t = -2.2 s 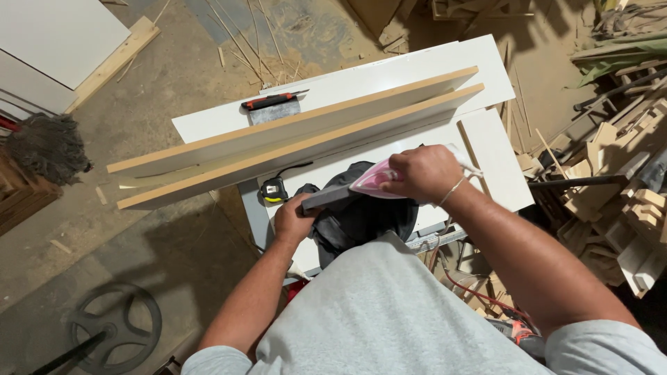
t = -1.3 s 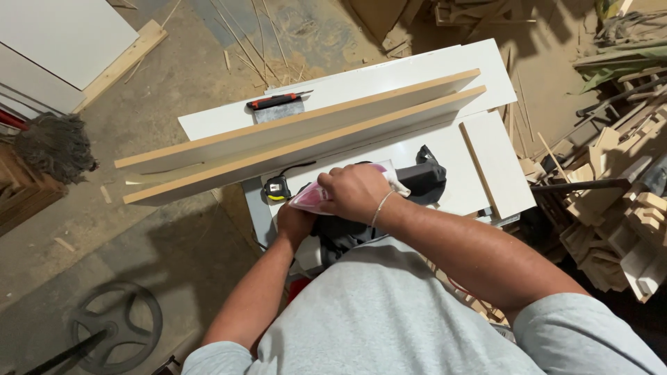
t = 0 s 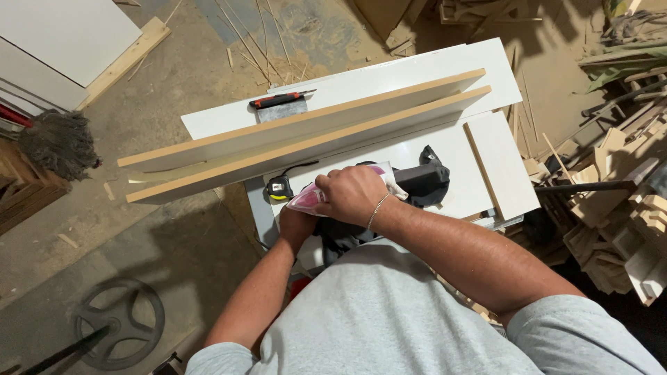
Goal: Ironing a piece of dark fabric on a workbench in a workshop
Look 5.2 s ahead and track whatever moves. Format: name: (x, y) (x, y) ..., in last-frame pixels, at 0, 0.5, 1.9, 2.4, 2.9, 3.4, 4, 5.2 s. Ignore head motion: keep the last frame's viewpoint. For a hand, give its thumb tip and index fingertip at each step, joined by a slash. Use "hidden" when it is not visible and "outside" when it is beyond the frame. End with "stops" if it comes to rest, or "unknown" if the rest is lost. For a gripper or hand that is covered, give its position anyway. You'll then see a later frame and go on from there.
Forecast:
pink and white clothes iron: (342, 191) (342, 190) (342, 190) (342, 190) (342, 190) (342, 190) (410, 179) (339, 191)
left hand: (321, 205)/(313, 204) (322, 207)/(313, 205) (324, 206)/(314, 203) (323, 204)/(312, 203) (321, 204)/(313, 204) (321, 205)/(315, 201) (326, 205)/(325, 198) (319, 210)/(313, 206)
right hand: (314, 210)/(326, 187) (314, 210)/(327, 186) (313, 210)/(327, 187) (315, 209)/(327, 187) (314, 210)/(327, 187) (316, 210)/(324, 189) (384, 194)/(394, 177) (312, 212)/(320, 192)

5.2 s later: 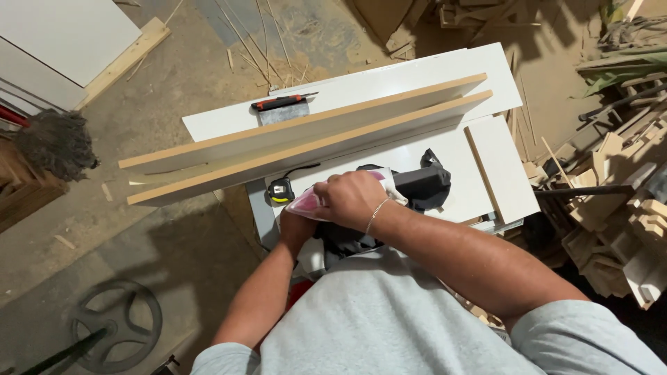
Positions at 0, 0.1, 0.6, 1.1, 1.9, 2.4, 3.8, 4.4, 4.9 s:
pink and white clothes iron: (342, 195) (348, 196) (436, 177) (434, 175) (342, 192) (425, 176) (341, 195) (440, 173) (416, 176)
left hand: (320, 212)/(315, 209) (320, 212)/(315, 208) (327, 207)/(326, 201) (329, 207)/(326, 201) (319, 208)/(313, 205) (329, 206)/(327, 201) (324, 215)/(319, 211) (326, 208)/(325, 200) (328, 206)/(325, 201)
right hand: (315, 215)/(323, 196) (320, 217)/(331, 197) (413, 192)/(422, 176) (410, 191)/(418, 173) (319, 214)/(324, 194) (403, 193)/(408, 173) (315, 217)/(323, 197) (419, 188)/(424, 168) (393, 191)/(402, 174)

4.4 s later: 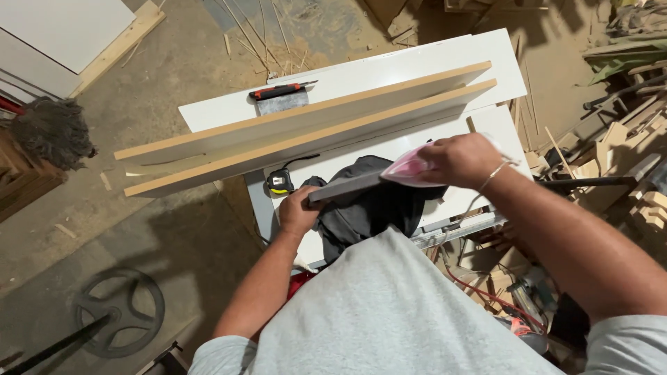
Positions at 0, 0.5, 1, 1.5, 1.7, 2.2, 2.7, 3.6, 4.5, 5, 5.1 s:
pink and white clothes iron: (440, 164) (416, 166) (344, 183) (333, 186) (333, 186) (332, 185) (332, 185) (337, 184) (429, 161) stops
left hand: (324, 198)/(323, 190) (326, 197)/(323, 192) (323, 207)/(314, 200) (323, 203)/(314, 197) (322, 203)/(314, 196) (321, 201)/(314, 195) (321, 200)/(313, 193) (318, 200)/(311, 195) (325, 209)/(306, 184) (373, 199)/(360, 149) (370, 197)/(358, 148)
right hand: (418, 179)/(424, 158) (392, 182)/(401, 164) (318, 202)/(328, 183) (304, 204)/(313, 184) (302, 203)/(314, 183) (303, 203)/(312, 183) (301, 204)/(312, 184) (312, 207)/(319, 186) (408, 175)/(413, 157) stops

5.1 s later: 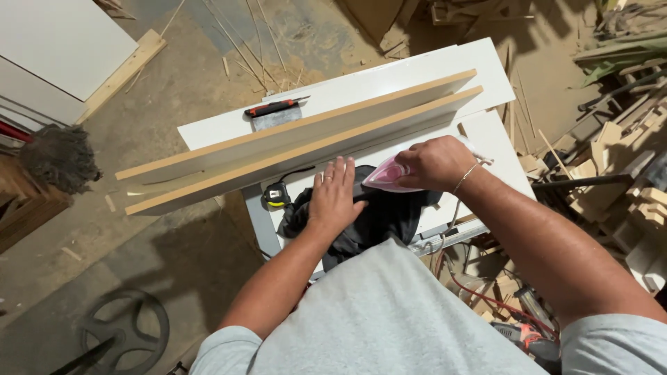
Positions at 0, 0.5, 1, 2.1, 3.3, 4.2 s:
pink and white clothes iron: (418, 168) (419, 168) (428, 165) (430, 165) (339, 197) (428, 168)
left hand: (365, 206)/(351, 159) (364, 205)/(348, 160) (363, 204)/(348, 161) (352, 227)/(343, 190) (317, 217)/(313, 209) (322, 210)/(317, 206)
right hand: (400, 182)/(402, 163) (398, 181)/(403, 162) (409, 180)/(413, 160) (410, 181)/(415, 161) (313, 217)/(323, 198) (408, 183)/(415, 164)

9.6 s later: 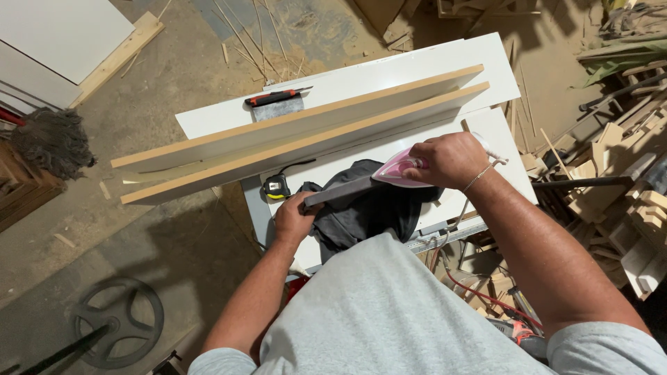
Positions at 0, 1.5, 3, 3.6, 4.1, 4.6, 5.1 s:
pink and white clothes iron: (430, 162) (431, 162) (431, 162) (379, 177) (326, 190) (416, 163) (389, 171)
right hand: (408, 173)/(417, 158) (409, 173)/(417, 158) (408, 172)/(418, 158) (357, 191)/(367, 173) (293, 206)/(309, 191) (389, 175)/(401, 159) (362, 182)/(377, 167)

